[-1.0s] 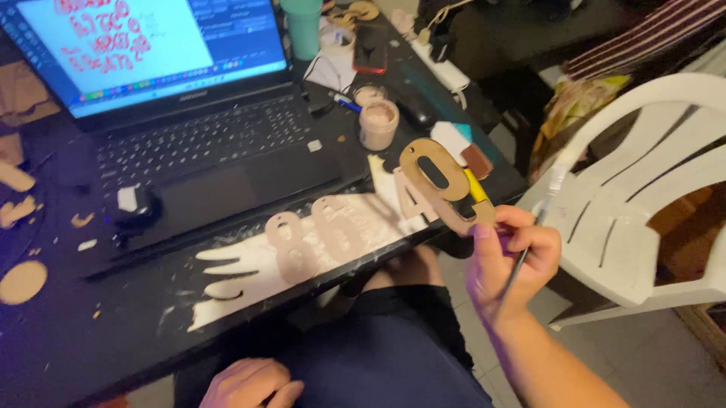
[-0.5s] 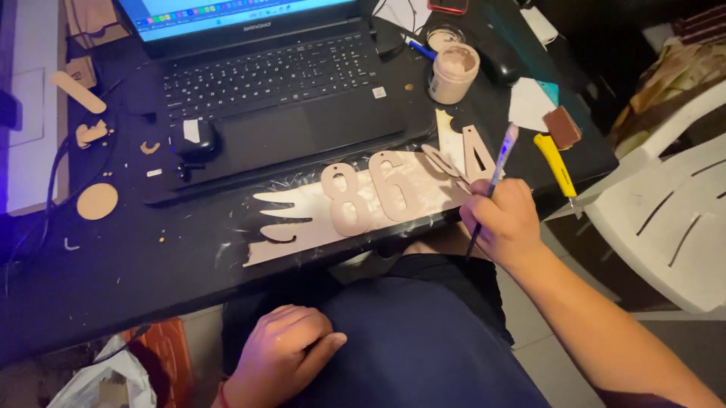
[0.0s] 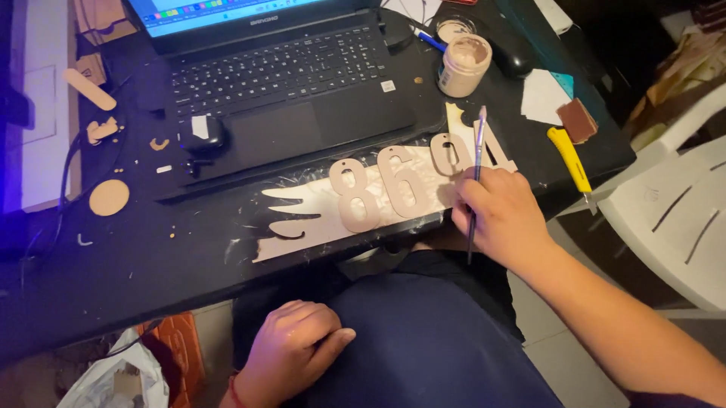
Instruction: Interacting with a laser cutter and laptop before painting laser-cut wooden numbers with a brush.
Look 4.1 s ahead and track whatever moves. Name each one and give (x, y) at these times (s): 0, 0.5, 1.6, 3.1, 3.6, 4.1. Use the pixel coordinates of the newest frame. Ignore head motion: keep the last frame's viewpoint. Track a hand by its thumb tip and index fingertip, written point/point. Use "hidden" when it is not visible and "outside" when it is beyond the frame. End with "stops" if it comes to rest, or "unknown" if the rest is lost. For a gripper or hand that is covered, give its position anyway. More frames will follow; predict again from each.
wooden number 6: (402, 181) (402, 181) (402, 181) (411, 227) (390, 299) (373, 279)
black-handled paintbrush: (475, 184) (424, 205) (505, 190) (522, 215) (567, 258) (531, 223)
left hand: (353, 330)/(331, 337) (346, 331)/(320, 343) (350, 332)/(328, 338) (359, 311)/(355, 266) (409, 362)/(418, 265) (376, 337)/(394, 237)
right hand: (457, 207)/(461, 197) (412, 224)/(409, 220) (486, 215)/(508, 205) (420, 258)/(463, 258) (511, 331)/(525, 311) (623, 268)/(558, 233)

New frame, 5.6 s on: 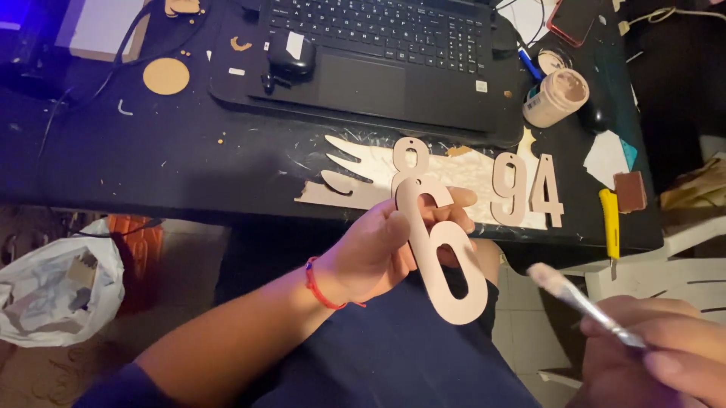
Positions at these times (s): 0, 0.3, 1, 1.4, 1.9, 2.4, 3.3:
wooden number 6: (440, 249) (443, 256) (459, 267) (459, 273) (460, 262) (493, 221) (507, 195)
black-handled paintbrush: (635, 342) (600, 331) (590, 305) (583, 312) (610, 329) (690, 332) (674, 336)
left hand: (429, 210)/(467, 211) (421, 246)/(458, 232) (436, 283)/(485, 228) (443, 291)/(491, 232) (427, 258)/(487, 221) (479, 203)/(505, 176) (486, 217)/(507, 173)
right hand: (658, 383)/(660, 361) (642, 355)/(620, 331) (587, 301)/(563, 290) (580, 307)/(558, 299) (685, 354)/(640, 338) (701, 357)/(693, 338) (678, 350)/(671, 339)

